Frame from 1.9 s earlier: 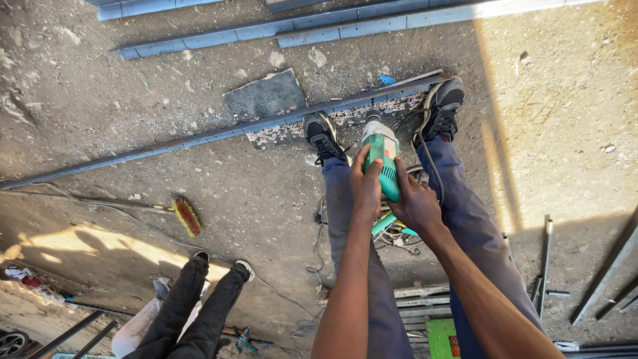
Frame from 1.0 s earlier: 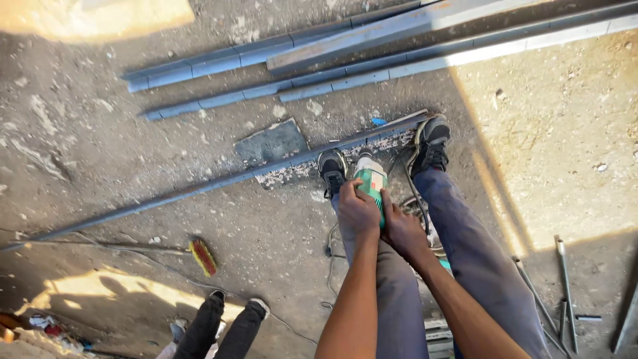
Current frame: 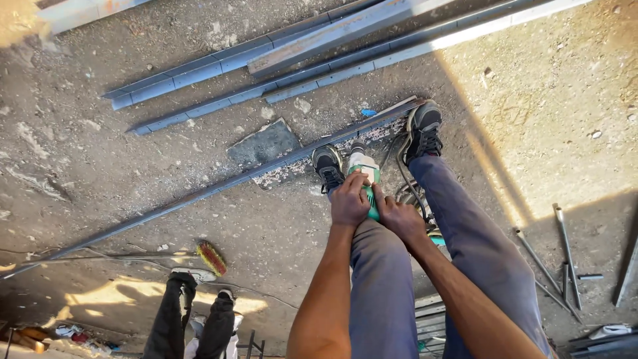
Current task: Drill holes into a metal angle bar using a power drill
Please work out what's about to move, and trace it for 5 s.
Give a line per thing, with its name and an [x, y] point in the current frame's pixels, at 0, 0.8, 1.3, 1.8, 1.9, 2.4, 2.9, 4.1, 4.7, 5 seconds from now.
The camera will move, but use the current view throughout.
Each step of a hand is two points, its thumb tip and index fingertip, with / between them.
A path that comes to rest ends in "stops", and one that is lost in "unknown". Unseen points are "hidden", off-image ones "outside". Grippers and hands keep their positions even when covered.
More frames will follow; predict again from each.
left hand: [361, 187]/[368, 186] [366, 185]/[373, 185] [361, 181]/[369, 180] [362, 180]/[369, 180] [361, 180]/[369, 180] [361, 178]/[369, 178] [362, 175]/[373, 173] [364, 176]/[373, 176] stops

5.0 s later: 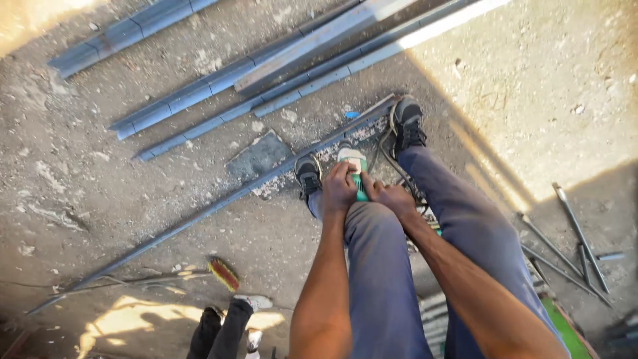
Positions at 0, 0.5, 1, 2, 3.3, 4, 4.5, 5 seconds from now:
green and white power drill: [352, 168] [347, 198] [340, 194] [335, 188] [334, 187] stops
left hand: [345, 172]/[356, 171] [335, 200]/[340, 192] [341, 187]/[335, 184] [336, 181]/[326, 176] [334, 181]/[322, 175] [330, 180]/[318, 175] [327, 191]/[322, 181] [331, 190]/[336, 186]
right hand: [379, 198]/[361, 173] [367, 232]/[357, 200] [357, 228]/[352, 196] [352, 221]/[345, 186] [349, 222]/[343, 186] [348, 220]/[341, 186] [350, 223]/[341, 190] [354, 212]/[342, 186]

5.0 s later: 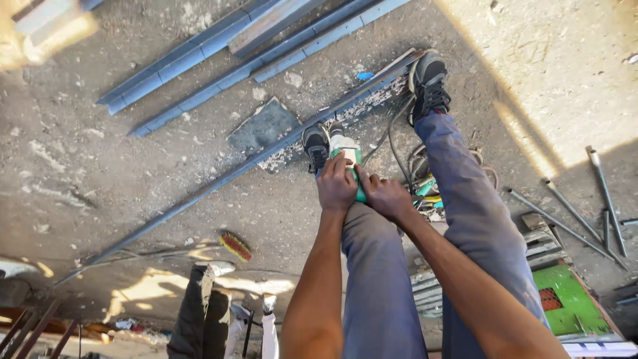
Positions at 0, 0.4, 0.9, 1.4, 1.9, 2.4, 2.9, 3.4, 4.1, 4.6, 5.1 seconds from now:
left hand: [345, 169]/[351, 164] [344, 167]/[351, 163] [346, 163]/[353, 160] [338, 169]/[347, 167] [340, 167]/[348, 165] [338, 164]/[346, 163] [340, 158]/[348, 156] stops

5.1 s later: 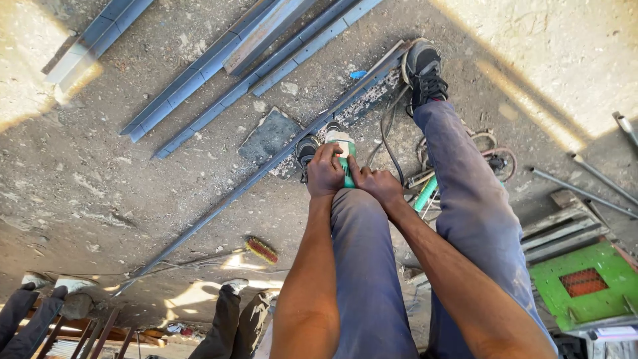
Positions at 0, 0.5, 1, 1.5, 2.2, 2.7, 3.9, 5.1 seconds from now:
green and white power drill: [342, 151] [338, 157] [338, 196] [338, 186] [318, 182] stops
left hand: [331, 156]/[340, 153] [327, 161]/[335, 157] [335, 189]/[321, 183] [339, 172]/[335, 170] [320, 168]/[316, 167] [317, 169]/[313, 166] [313, 170]/[310, 166] [312, 190]/[315, 186]
right hand: [367, 177]/[350, 155] [361, 177]/[347, 165] [362, 230]/[351, 199] [361, 217]/[347, 184] [338, 211]/[326, 179] [337, 213]/[327, 179] [330, 215]/[321, 180] [336, 214]/[323, 187]

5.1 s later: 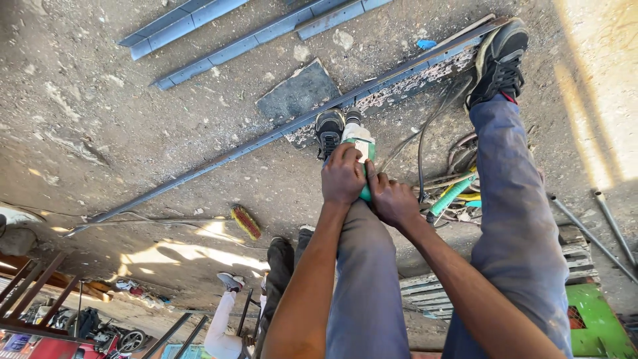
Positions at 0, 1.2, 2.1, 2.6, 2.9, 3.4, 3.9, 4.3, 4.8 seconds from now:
green and white power drill: [359, 155] [363, 146] [373, 136] [378, 135] [371, 141] [365, 145] stops
left hand: [355, 162]/[360, 159] [364, 152]/[371, 150] [364, 139]/[373, 138] [365, 138]/[375, 138] [363, 141]/[371, 139] [357, 152]/[366, 151] stops
right hand: [375, 196]/[369, 161] [392, 184]/[379, 149] [394, 173]/[381, 142] [396, 171]/[385, 141] [389, 173]/[382, 145] [384, 177]/[372, 154] [382, 180]/[373, 154] [379, 179]/[372, 152] [384, 178]/[375, 149]

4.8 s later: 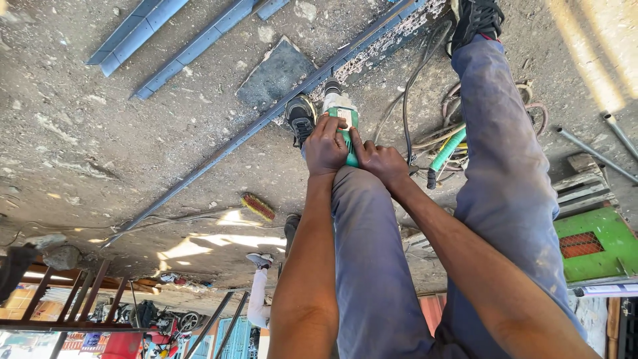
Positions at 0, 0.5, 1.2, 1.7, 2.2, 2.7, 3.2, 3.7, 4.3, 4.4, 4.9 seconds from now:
green and white power drill: [341, 122] [341, 120] [339, 118] [340, 119] [340, 118] [340, 119] [338, 121] [340, 127] [345, 144] [343, 155] [344, 182]
left hand: [334, 131]/[344, 130] [332, 128]/[344, 127] [331, 127]/[343, 124] [331, 126]/[343, 124] [333, 125]/[344, 122] [332, 125]/[343, 123] [329, 127]/[341, 123] [331, 132]/[342, 126] [370, 138]/[352, 133] [365, 152]/[347, 146] [355, 170]/[334, 162]
right hand: [368, 153]/[353, 126] [368, 153]/[352, 126] [369, 151]/[351, 124] [367, 153]/[351, 123] [369, 152]/[351, 123] [368, 152]/[351, 123] [368, 150]/[349, 127] [371, 151]/[350, 131] [374, 166]/[365, 157] [372, 176]/[359, 160] [365, 219]/[355, 181]

